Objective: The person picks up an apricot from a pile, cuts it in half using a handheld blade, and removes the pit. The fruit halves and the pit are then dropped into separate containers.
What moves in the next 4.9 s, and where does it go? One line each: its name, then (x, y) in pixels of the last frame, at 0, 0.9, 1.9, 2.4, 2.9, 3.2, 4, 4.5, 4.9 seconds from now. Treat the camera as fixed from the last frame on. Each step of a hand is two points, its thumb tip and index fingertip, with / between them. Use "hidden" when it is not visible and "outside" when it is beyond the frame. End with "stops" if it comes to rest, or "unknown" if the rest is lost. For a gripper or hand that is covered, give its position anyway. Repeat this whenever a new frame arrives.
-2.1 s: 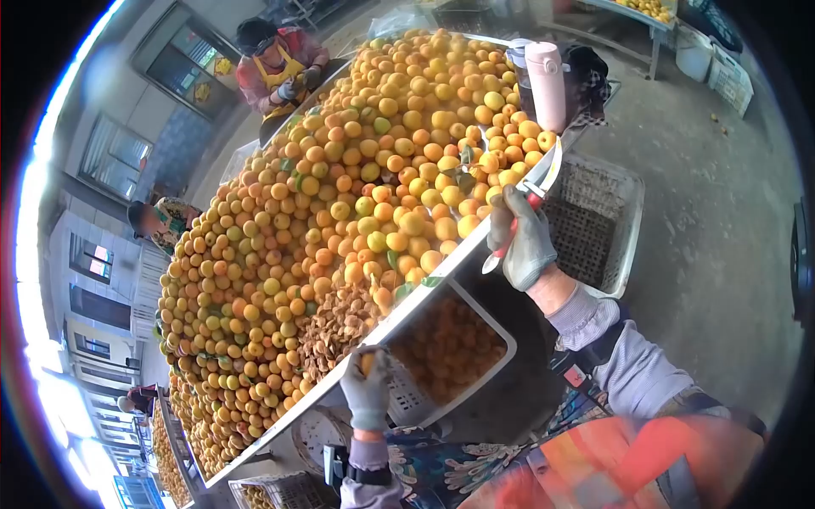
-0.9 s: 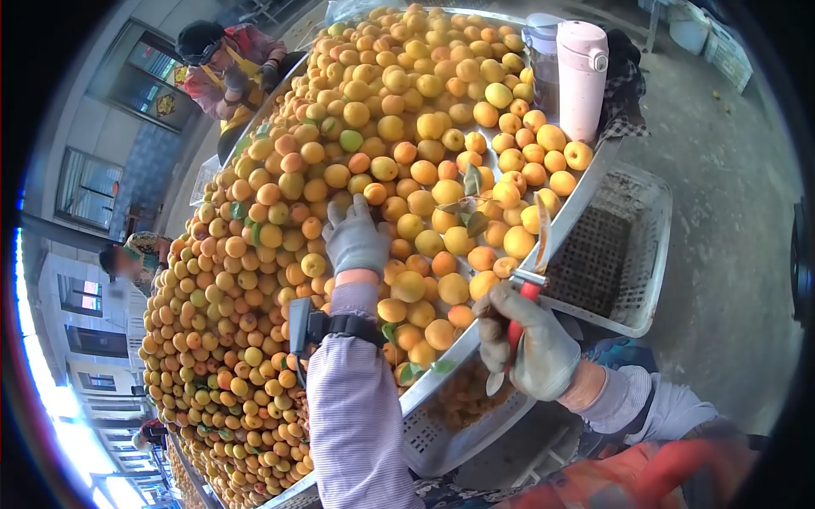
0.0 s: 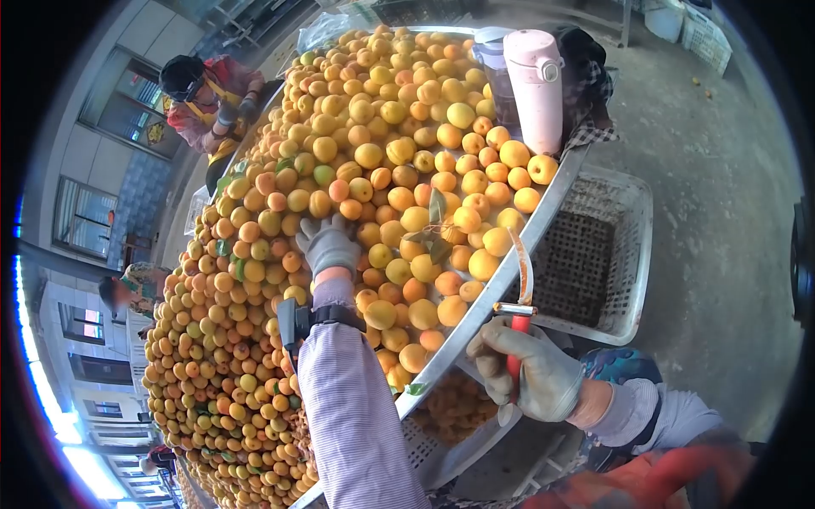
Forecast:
red-handled curved knife: (520, 323) (490, 339) (457, 378) (409, 415) (413, 412) (411, 377) (418, 307) (416, 297) (411, 293)
moldy apricot: hidden (278, 394) outside hidden hidden hidden hidden hidden hidden
left hand: (350, 236)/(343, 224) (290, 406)/(264, 373) outside outside (259, 420)/(241, 410) (252, 341)/(238, 333) (250, 260)/(234, 268) (298, 258)/(286, 244) (241, 229)/(236, 226)
right hand: (488, 330)/(476, 350) (465, 334)/(459, 354) (435, 356)/(422, 371) (394, 416)/(396, 423) (394, 419)/(398, 428) (390, 386)/(393, 397) (400, 312)/(395, 324) (399, 302)/(392, 314) (395, 304)/(387, 314)

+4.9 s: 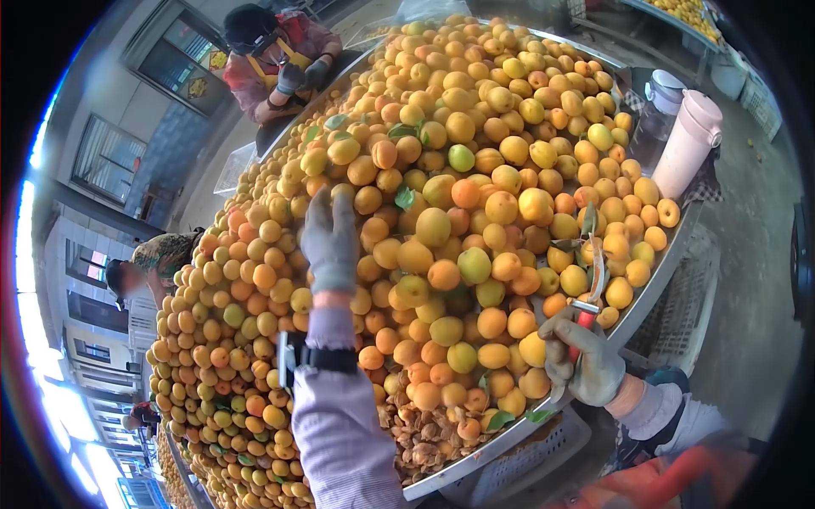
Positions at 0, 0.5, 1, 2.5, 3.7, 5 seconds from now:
red-handled curved knife: (586, 318) (584, 319) (585, 318) (590, 324) (558, 462) (531, 502)
yellow apricot: hidden hidden hidden hidden (451, 473) (462, 494)
left hand: (343, 196)/(327, 191) (379, 177)/(374, 182) (427, 273)/(418, 241) (413, 259)/(396, 269) (453, 488)/(441, 453) outside/(448, 473)
right hand: (563, 327)/(551, 337) (562, 326)/(550, 339) (561, 325)/(549, 337) (566, 327)/(556, 341) (546, 487)/(536, 478) outside

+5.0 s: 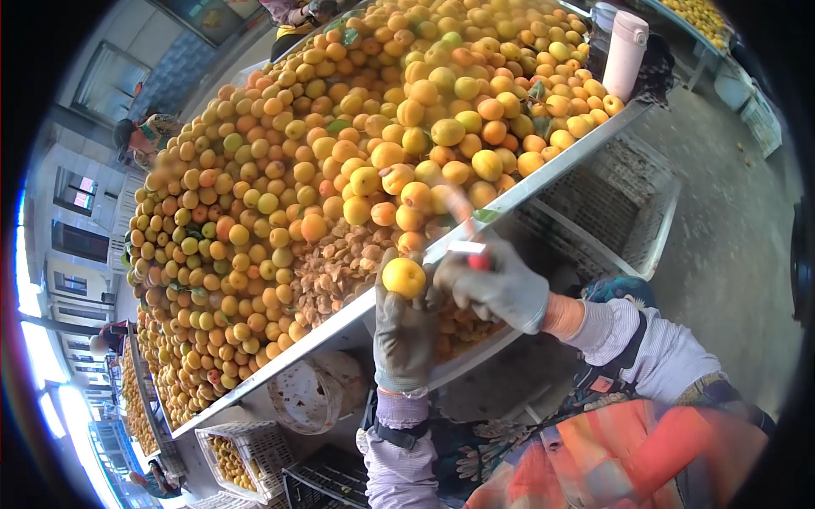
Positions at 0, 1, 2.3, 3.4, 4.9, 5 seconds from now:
red-handled curved knife: (476, 255) (531, 184) (463, 293) (460, 307) (459, 312) (466, 309)
yellow apricot: (404, 277) (480, 292) (419, 283) (448, 302) (448, 297) (443, 294)
left hand: (398, 296)/(393, 261) (481, 307)/(470, 270) (422, 296)/(405, 258) (455, 304)/(457, 293) (445, 304)/(455, 274) (445, 300)/(453, 271)
right hand: (449, 270)/(445, 287) (492, 196)/(481, 215) (453, 315)/(455, 313) (461, 328)/(459, 318) (454, 324)/(450, 316) (457, 332)/(457, 325)

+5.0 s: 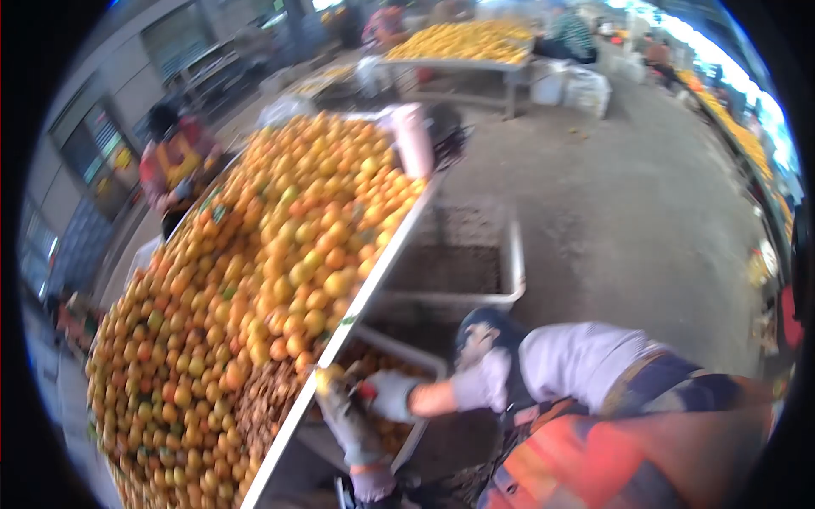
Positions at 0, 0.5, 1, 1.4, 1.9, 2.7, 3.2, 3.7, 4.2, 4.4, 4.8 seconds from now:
red-handled curved knife: (362, 389) (367, 384) (378, 380) (377, 370) (388, 379) (379, 384) (370, 397) (360, 342) (339, 354) (328, 360) (321, 372)
yellow apricot: (329, 379) (332, 380) (343, 380) (340, 374) (355, 375) (347, 380) (344, 385) (358, 380) (338, 384) hidden hidden
left hand: (327, 380)/(331, 363) (336, 380)/(340, 365) (339, 380)/(353, 368) (349, 381)/(342, 363) (358, 377)/(354, 365) (354, 373)/(345, 367) (340, 382)/(344, 374) (377, 378)/(338, 364) (334, 374)/(330, 368) (319, 381)/(330, 380) (310, 391)/(322, 378)
right hand: (363, 407)/(364, 405) (366, 399)/(371, 399) (378, 393)/(382, 393) (381, 387)/(382, 382) (381, 386)/(380, 384) (371, 399)/(380, 398) (382, 424)/(393, 424) (342, 355)/(340, 357) (323, 361)/(329, 371) (317, 363)/(329, 379) (321, 377)/(329, 378)

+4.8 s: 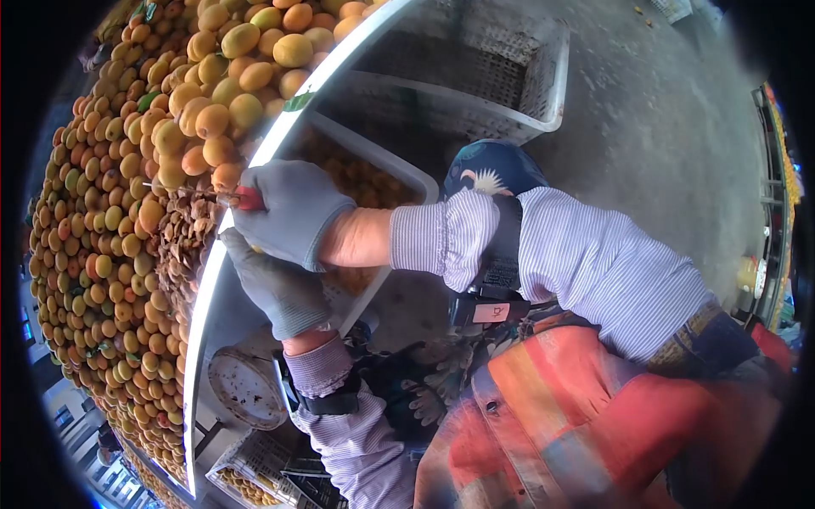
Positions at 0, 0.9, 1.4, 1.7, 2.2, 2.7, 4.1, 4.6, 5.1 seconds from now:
red-handled curved knife: (242, 199) (229, 197) (251, 189) (294, 143) (279, 177) (271, 91) (295, 83) (332, 86) (337, 77)
yellow apricot: hidden hidden (277, 254) (291, 197) (279, 232) (313, 227) (318, 219) (308, 220) (302, 211)
left hand: (227, 231)/(250, 204) (240, 222)/(223, 203) (254, 246)/(273, 225) (263, 240)/(285, 224) (315, 231)/(259, 201) (348, 232)/(304, 198) (345, 214)/(303, 193) (340, 209)/(290, 191) (335, 207)/(286, 190)
right hand: (240, 208)/(256, 206) (226, 213)/(241, 213) (237, 222)/(248, 228) (262, 167)/(273, 196) (256, 200)/(263, 212) (235, 113)/(228, 158) (252, 101)/(249, 132) (292, 90)/(281, 112) (297, 77)/(285, 98)

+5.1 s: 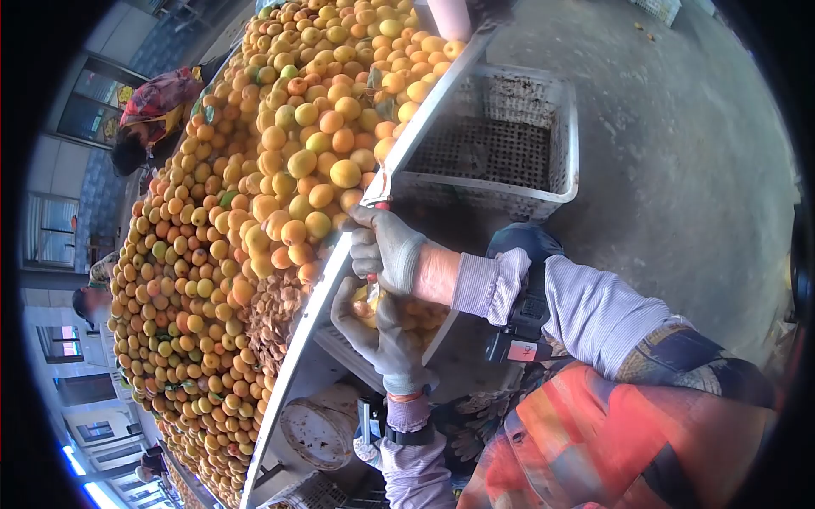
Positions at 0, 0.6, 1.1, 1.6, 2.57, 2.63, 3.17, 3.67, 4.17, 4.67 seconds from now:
red-handled curved knife: (381, 206) (357, 220) (387, 194) (384, 193) (374, 208) (376, 208) (358, 253) (360, 260) (368, 233) (367, 261)
yellow apricot: (368, 303) (395, 307) (403, 299) (406, 298) (406, 296) (404, 297) (422, 310) (439, 322) (430, 318) (422, 325)
left hand: (390, 300)/(356, 288) (417, 305)/(383, 278) (421, 296)/(391, 276) (420, 296)/(390, 273) (412, 291)/(395, 278) (402, 290)/(394, 278) (430, 307)/(422, 290) (423, 310)/(431, 304) (433, 313)/(400, 299) (441, 311)/(434, 311)
right hand: (353, 208)/(347, 225) (322, 232)/(322, 248) (358, 199)/(358, 223) (351, 199)/(353, 221) (343, 220)/(348, 237) (344, 219)/(349, 238) (344, 283)/(350, 292) (338, 287)/(345, 299) (342, 255)/(347, 273) (340, 284)/(347, 298)

